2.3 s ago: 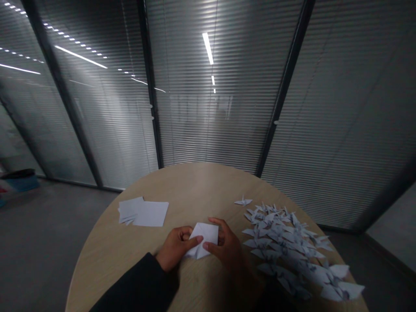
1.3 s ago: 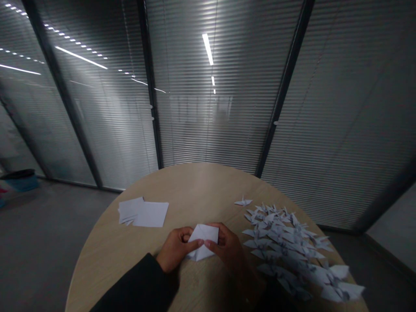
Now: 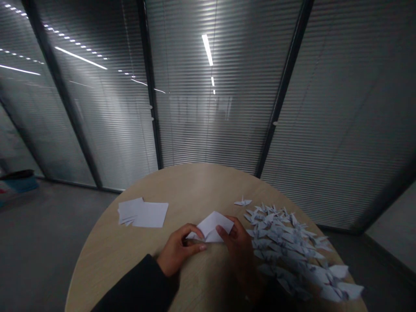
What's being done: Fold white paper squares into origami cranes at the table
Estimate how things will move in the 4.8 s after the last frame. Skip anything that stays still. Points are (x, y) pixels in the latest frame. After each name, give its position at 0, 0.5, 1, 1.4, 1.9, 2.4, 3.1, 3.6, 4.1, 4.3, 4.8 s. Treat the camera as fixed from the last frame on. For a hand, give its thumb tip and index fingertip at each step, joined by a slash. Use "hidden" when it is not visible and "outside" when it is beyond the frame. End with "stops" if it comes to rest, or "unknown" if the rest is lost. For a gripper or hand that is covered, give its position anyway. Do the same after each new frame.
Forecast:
partly folded white origami paper: (213, 229) (219, 225) (215, 226) (207, 229) (200, 243) (199, 254) (199, 259) (198, 261) (198, 262) stops
left hand: (208, 247)/(201, 239) (203, 237)/(200, 236) (205, 241)/(194, 222) (203, 233)/(192, 224) (198, 225)/(190, 221) (201, 232)/(194, 226) (196, 221)/(200, 232) (197, 222)/(199, 228) (197, 221)/(198, 227) (196, 221)/(196, 226) (193, 222)/(194, 229)
right hand: (217, 225)/(220, 220) (224, 221)/(227, 217) (221, 222)/(225, 219) (213, 227)/(218, 220) (201, 249)/(201, 237) (194, 254)/(194, 254) (196, 259)/(194, 258) (195, 263)/(195, 262) stops

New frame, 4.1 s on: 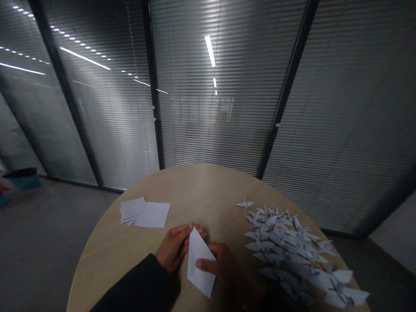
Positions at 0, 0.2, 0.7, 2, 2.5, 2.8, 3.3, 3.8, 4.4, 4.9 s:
partly folded white origami paper: (200, 263) (200, 263) (199, 266) (199, 270) (200, 265) (200, 262) (201, 261) (203, 255) (207, 244) (207, 244)
left hand: (199, 223)/(200, 228) (199, 222)/(199, 228) (196, 224)/(197, 230) (191, 222)/(181, 242) (196, 223)/(191, 241) (201, 228)/(195, 244) (200, 228)/(198, 241) (201, 231)/(201, 243) (200, 229)/(196, 240) (200, 229)/(197, 241)
right hand: (197, 265)/(196, 263) (197, 265)/(196, 263) (196, 266)/(195, 264) (195, 275)/(193, 270) (196, 266)/(195, 263) (195, 262)/(194, 259) (197, 257)/(195, 256) (197, 250)/(197, 252) (202, 243)/(200, 242) (202, 243)/(200, 244)

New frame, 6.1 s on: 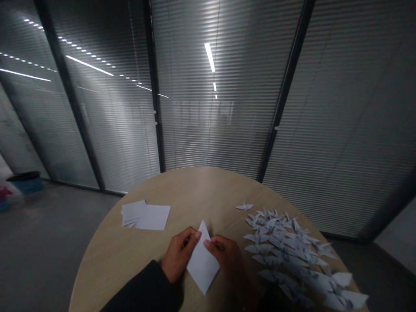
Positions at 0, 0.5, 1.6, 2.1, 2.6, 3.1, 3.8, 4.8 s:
partly folded white origami paper: (203, 259) (207, 250) (207, 243) (207, 248) (207, 248) (209, 245) (204, 265) (202, 251)
left hand: (202, 232)/(197, 245) (207, 243)/(204, 226) (200, 239)/(204, 226) (203, 239)/(207, 233) (205, 235)/(207, 240) (205, 239)/(201, 226) (204, 247)/(200, 242) (200, 230)/(201, 243)

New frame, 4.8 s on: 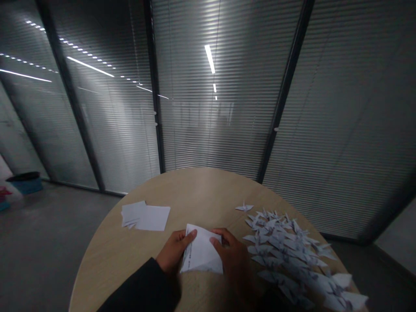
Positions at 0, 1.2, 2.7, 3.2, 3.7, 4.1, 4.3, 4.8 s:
partly folded white origami paper: (202, 251) (193, 248) (196, 257) (197, 257) (195, 259) stops
left hand: (200, 231)/(201, 244) (194, 224)/(191, 238) (199, 230)/(199, 236) (198, 227)/(199, 234) (189, 218)/(195, 233) (199, 229)/(196, 239) (199, 229)/(196, 238) (194, 224)/(196, 237)
right hand: (214, 239)/(209, 233) (207, 252)/(194, 246) (199, 246)/(203, 257) (201, 248)/(206, 258) (200, 249)/(207, 259) stops

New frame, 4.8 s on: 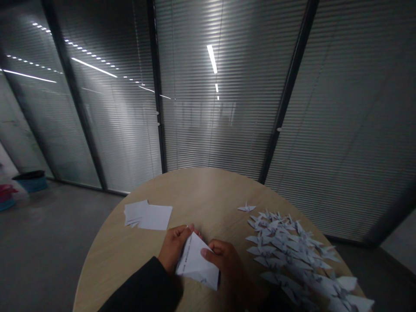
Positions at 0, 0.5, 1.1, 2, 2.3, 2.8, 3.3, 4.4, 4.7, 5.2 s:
partly folded white origami paper: (198, 261) (198, 260) (200, 265) (194, 249) (203, 251) (208, 250) (208, 254) (199, 231) stops
left hand: (197, 224)/(198, 237) (199, 226)/(197, 239) (208, 241)/(197, 249) (196, 224)/(189, 233) (200, 228)/(194, 235) (198, 227)/(197, 242) (195, 221)/(204, 242) (196, 227)/(196, 230) (197, 227)/(198, 229) (198, 227)/(199, 227)
right hand: (201, 251)/(209, 260) (202, 250)/(209, 259) (203, 247)/(206, 253) (209, 242)/(210, 250) (217, 236)/(215, 243) (223, 233)/(219, 241) (223, 233)/(218, 241) (207, 246)/(203, 247) (212, 239)/(208, 239) (207, 249)/(204, 242)

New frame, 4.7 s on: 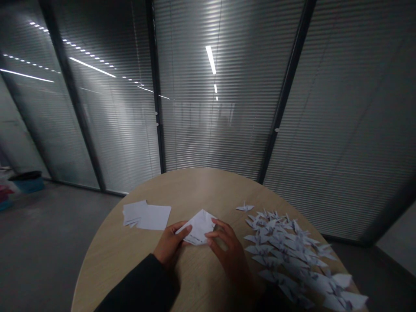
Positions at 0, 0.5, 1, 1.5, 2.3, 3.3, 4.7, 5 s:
partly folded white origami paper: (198, 228) (198, 228) (203, 233) (204, 241) (205, 241) (204, 244) (205, 240) (205, 241)
left hand: (195, 226)/(196, 228) (196, 227)/(197, 227) (200, 237)/(198, 232) (206, 252)/(207, 246) (206, 245)/(211, 249) (209, 252)/(211, 252) (197, 225)/(195, 228) (192, 221)/(195, 223)
right hand: (210, 238)/(206, 239) (206, 248)/(202, 242) (209, 240)/(210, 242) (208, 242)/(208, 244) (211, 240)/(211, 241) (209, 242)/(212, 221) (206, 245)/(207, 234) (207, 246)/(206, 236)

